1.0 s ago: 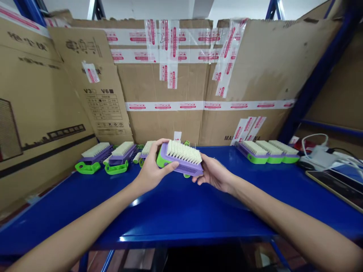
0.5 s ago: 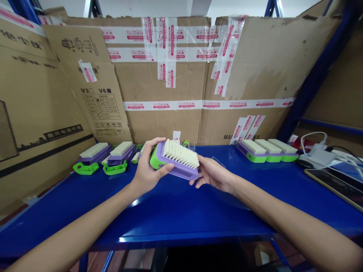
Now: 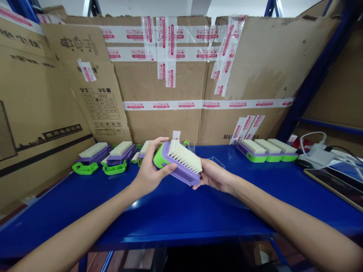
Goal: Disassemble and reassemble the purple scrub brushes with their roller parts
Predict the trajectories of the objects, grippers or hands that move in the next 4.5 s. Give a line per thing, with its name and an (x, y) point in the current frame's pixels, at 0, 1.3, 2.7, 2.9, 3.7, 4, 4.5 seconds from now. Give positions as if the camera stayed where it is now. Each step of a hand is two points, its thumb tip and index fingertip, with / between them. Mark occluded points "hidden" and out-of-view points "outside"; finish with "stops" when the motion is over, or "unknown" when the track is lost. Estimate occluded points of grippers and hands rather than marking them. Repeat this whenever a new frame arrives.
purple scrub brush body with white bristles: (181, 163) (183, 159) (172, 153) (173, 153) (172, 153) (173, 154) (175, 156)
green U-shaped brush handle: (159, 157) (161, 157) (149, 155) (150, 155) (150, 152) (152, 151) (154, 153)
left hand: (177, 164)/(169, 140) (180, 163)/(172, 140) (175, 159)/(158, 133) (176, 160)/(161, 133) (170, 154)/(156, 132) (171, 155)/(159, 132) (174, 160)/(161, 133)
right hand: (189, 157)/(180, 162) (197, 150)/(182, 161) (190, 153)/(181, 164) (193, 151)/(181, 165) (190, 156)/(184, 162) (190, 159)/(184, 164) (189, 165)/(187, 166)

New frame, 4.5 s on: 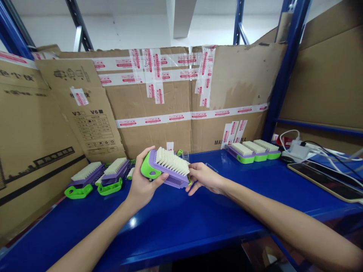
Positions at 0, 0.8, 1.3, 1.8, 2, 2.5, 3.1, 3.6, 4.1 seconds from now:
purple scrub brush body with white bristles: (170, 168) (156, 161) (150, 160) (154, 165) (154, 165) (156, 165) (168, 160) (178, 156) (180, 159)
green U-shaped brush handle: (149, 168) (134, 164) (126, 155) (132, 154) (133, 154) (135, 154) (150, 169) (164, 167) (166, 169)
flat green end cap: (190, 182) (196, 175) (206, 186) (208, 190) (209, 191) (211, 193) stops
metal coil spring: hidden (184, 170) (187, 192) (189, 198) stops
left hand: (169, 173)/(154, 149) (150, 160)/(139, 147) (131, 150)/(139, 154) (137, 150)/(142, 155) (138, 151)/(143, 156) (139, 151)/(144, 157) (163, 164)/(153, 151) (167, 166)/(162, 153) (170, 170)/(167, 155)
right hand: (184, 174)/(182, 176) (194, 170)/(191, 174) (201, 178)/(200, 186) (201, 182)/(201, 187) (202, 182)/(202, 188) (196, 177)/(196, 181) (181, 170)/(185, 149) (189, 156)/(193, 145) (190, 158)/(192, 146)

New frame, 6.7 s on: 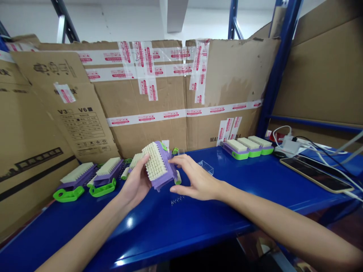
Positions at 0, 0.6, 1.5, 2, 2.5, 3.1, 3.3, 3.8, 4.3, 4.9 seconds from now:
purple scrub brush body with white bristles: (158, 165) (164, 173) (170, 178) (168, 174) (170, 176) (170, 178) (171, 177) (170, 177) (168, 177) (158, 165)
green U-shaped brush handle: (164, 147) (172, 162) (179, 176) (179, 172) (178, 171) (181, 173) (182, 173) (183, 173) (184, 171) (188, 160)
left hand: (151, 153)/(161, 153) (172, 180)/(164, 158) (173, 187)/(180, 171) (171, 182)/(176, 164) (173, 185)/(177, 165) (175, 188)/(178, 166) (176, 188)/(179, 166) (176, 187)/(174, 167) (175, 188)/(174, 165) (161, 173)/(153, 149)
right hand: (170, 194)/(167, 164) (175, 167)/(175, 159) (179, 177)/(174, 166) (179, 172)/(175, 163) (171, 175)/(174, 163) (172, 178)/(175, 166) (173, 178)/(175, 166) (174, 177)/(175, 166) (174, 176)/(175, 165) (182, 160)/(183, 155)

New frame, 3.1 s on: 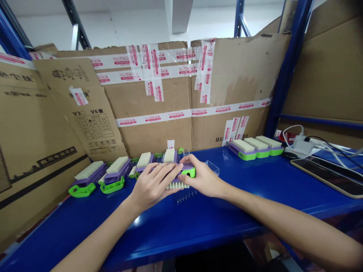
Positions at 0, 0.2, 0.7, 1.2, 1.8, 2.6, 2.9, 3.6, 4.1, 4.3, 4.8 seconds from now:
purple scrub brush body with white bristles: (176, 177) (177, 177) (176, 176) (174, 176) (165, 164) (156, 187) (157, 193) (156, 197) (156, 198) (155, 199) (156, 202)
green U-shaped brush handle: (188, 172) (190, 172) (190, 172) (190, 170) (194, 160) (196, 172) (198, 175) (199, 184) stops
left hand: (181, 187)/(184, 165) (182, 187)/(185, 165) (182, 186)/(180, 166) (180, 187)/(180, 164) (167, 172)/(160, 149) (164, 171)/(166, 173) (167, 175)/(164, 184) (166, 181)/(150, 189) (167, 184)/(151, 191) (167, 184)/(161, 191) (169, 184)/(168, 185)
right hand: (178, 177)/(181, 165) (179, 177)/(181, 166) (180, 176)/(181, 165) (180, 176)/(181, 164) (187, 160)/(189, 155) (190, 175)/(195, 166) (194, 180)/(194, 168) (190, 173)/(195, 168) (192, 170)/(196, 168) (192, 168)/(197, 168) (190, 171)/(187, 167)

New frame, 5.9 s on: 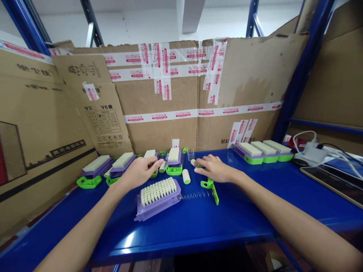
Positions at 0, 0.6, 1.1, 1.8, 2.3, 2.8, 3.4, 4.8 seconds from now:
purple scrub brush body with white bristles: (159, 199) (159, 199) (159, 199) (159, 199) (159, 199) (159, 198) (160, 195) (170, 164)
white roller with green end: (186, 176) (186, 176) (186, 176) (189, 185) stops
left hand: (162, 161)/(151, 171) (152, 152)/(147, 164) (153, 152)/(149, 164) (159, 157)/(151, 169) (170, 179)/(165, 180) (170, 195)/(168, 182) (167, 199)/(171, 177) (167, 157)/(173, 154)
right hand: (195, 170)/(195, 168) (193, 172)/(191, 167) (190, 173)/(188, 166) (191, 193)/(185, 181) (198, 171)/(202, 170) (196, 172)/(201, 174) (196, 172)/(201, 174) (185, 172)/(185, 154)

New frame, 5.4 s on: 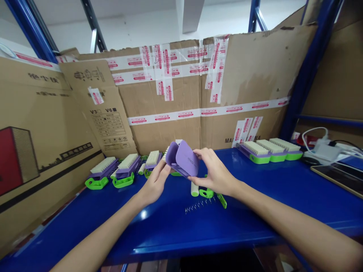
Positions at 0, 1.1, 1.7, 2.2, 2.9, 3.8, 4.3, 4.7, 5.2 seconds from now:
purple scrub brush body with white bristles: (182, 159) (180, 160) (180, 158) (176, 155) (179, 155) (205, 141) (209, 148) stops
left hand: (170, 163)/(177, 153) (179, 169)/(174, 153) (178, 170)/(169, 151) (169, 162)/(164, 151) (172, 161)/(174, 151) (173, 159)/(170, 151) (169, 157)/(167, 154) (167, 158)/(167, 155) (162, 156)/(161, 152)
right hand: (189, 177)/(190, 155) (193, 165)/(192, 156) (196, 160)/(198, 147) (200, 157)/(196, 144) (196, 157)/(194, 148) (205, 153)/(214, 138) (211, 158)/(206, 147) (209, 163)/(208, 150) (215, 157)/(215, 147)

